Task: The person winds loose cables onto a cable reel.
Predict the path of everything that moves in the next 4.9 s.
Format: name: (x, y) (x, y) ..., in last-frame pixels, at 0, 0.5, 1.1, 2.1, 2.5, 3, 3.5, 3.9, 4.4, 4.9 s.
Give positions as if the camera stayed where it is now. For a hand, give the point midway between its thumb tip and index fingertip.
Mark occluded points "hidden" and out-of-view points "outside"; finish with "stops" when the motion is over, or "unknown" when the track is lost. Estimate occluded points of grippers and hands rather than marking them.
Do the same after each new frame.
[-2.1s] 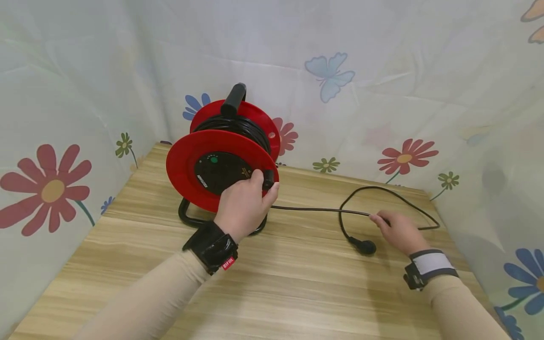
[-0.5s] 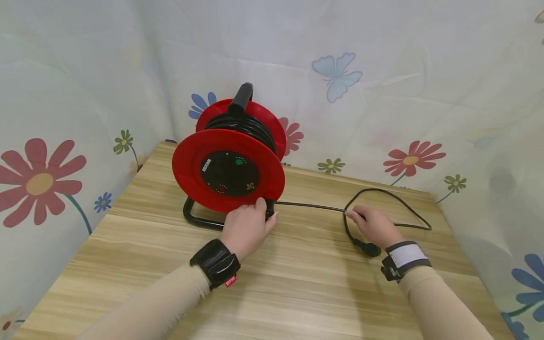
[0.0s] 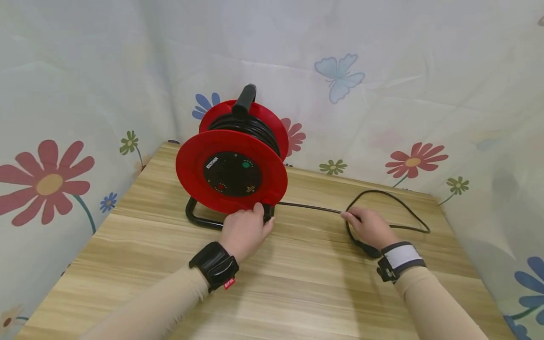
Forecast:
black power cable with plug: (342, 212) (336, 215) (329, 215) (318, 214) (315, 214) (354, 206) (373, 214) (370, 217) (364, 219) (355, 221)
left hand: (268, 219) (263, 223) (256, 224) (243, 226) (240, 227) (239, 227) (240, 227) (232, 226) (221, 221) (209, 215)
right hand: (347, 218) (340, 220) (334, 219) (322, 219) (320, 218) (366, 214) (408, 223) (399, 226) (385, 228) (373, 229)

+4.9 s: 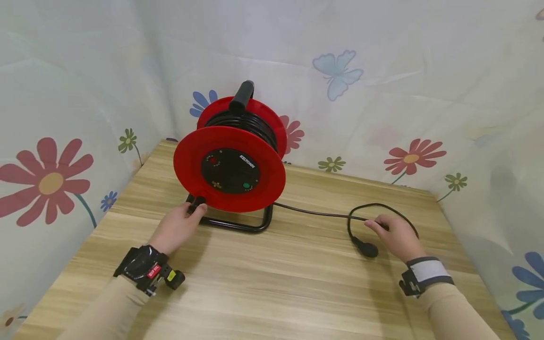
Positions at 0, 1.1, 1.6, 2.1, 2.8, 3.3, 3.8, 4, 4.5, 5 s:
black power cable with plug: (353, 217) (343, 215) (342, 214) (337, 213) (331, 209) (325, 204) (316, 200) (313, 200) (309, 198) (306, 198)
left hand: (207, 212) (190, 196) (189, 190) (189, 183) (191, 173) (198, 165) (213, 156) (220, 153) (229, 153) (239, 155)
right hand: (371, 225) (352, 222) (347, 221) (340, 220) (330, 220) (320, 218) (308, 217) stops

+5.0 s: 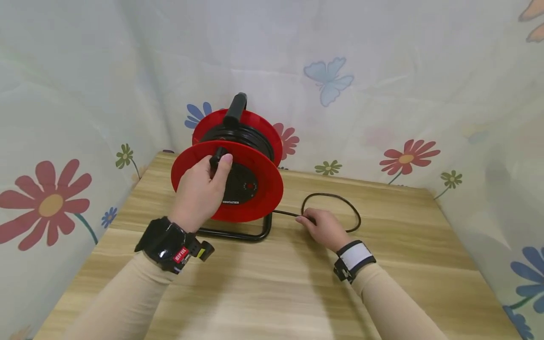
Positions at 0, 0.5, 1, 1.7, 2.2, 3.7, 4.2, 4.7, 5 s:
black power cable with plug: (303, 204) (303, 202) (327, 217) (344, 216) (340, 219) (329, 214) (319, 212) (313, 212) (311, 213)
left hand: (234, 168) (245, 171) (244, 172) (247, 172) (258, 179) (279, 206) (275, 219) (271, 223) (269, 225)
right hand: (305, 220) (317, 222) (348, 224) (376, 224) (366, 227) (340, 220) (329, 218) (321, 218) (320, 219)

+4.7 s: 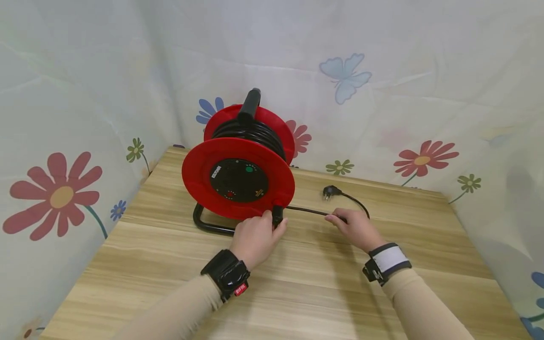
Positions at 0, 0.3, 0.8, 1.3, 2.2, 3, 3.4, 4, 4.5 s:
black power cable with plug: (324, 213) (322, 215) (327, 217) (338, 217) (346, 208) (340, 213) (337, 213) (333, 212) (328, 211)
left hand: (282, 225) (279, 227) (265, 233) (251, 234) (250, 234) (238, 231) (225, 227) (211, 220) (203, 209)
right hand: (332, 220) (332, 221) (345, 224) (369, 229) (393, 216) (390, 223) (382, 222) (369, 221) (359, 221)

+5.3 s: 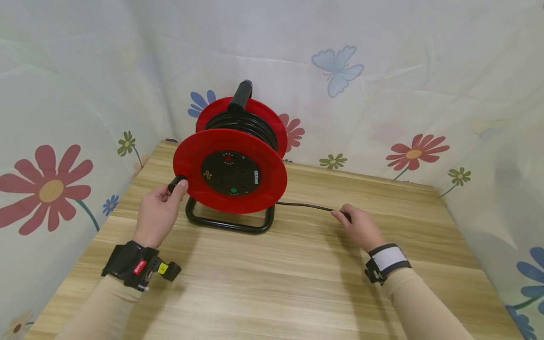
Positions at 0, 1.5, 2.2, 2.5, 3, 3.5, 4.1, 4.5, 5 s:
black power cable with plug: (311, 206) (294, 209) (283, 209) (281, 208) (277, 206) (276, 207) (276, 206) (239, 125) (239, 124)
left hand: (190, 193) (198, 163) (215, 157) (228, 157) (252, 163) (253, 165) (273, 177) (283, 189) (283, 191)
right hand: (337, 214) (307, 215) (292, 214) (283, 212) (273, 206) (274, 214) stops

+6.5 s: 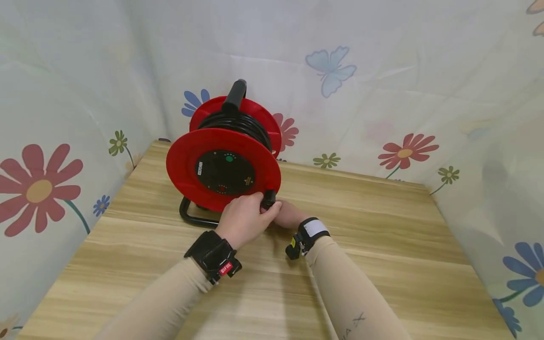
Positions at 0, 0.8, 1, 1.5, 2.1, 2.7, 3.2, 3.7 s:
left hand: (275, 209) (255, 223) (253, 224) (243, 225) (237, 224) (220, 221) (203, 211) (194, 204)

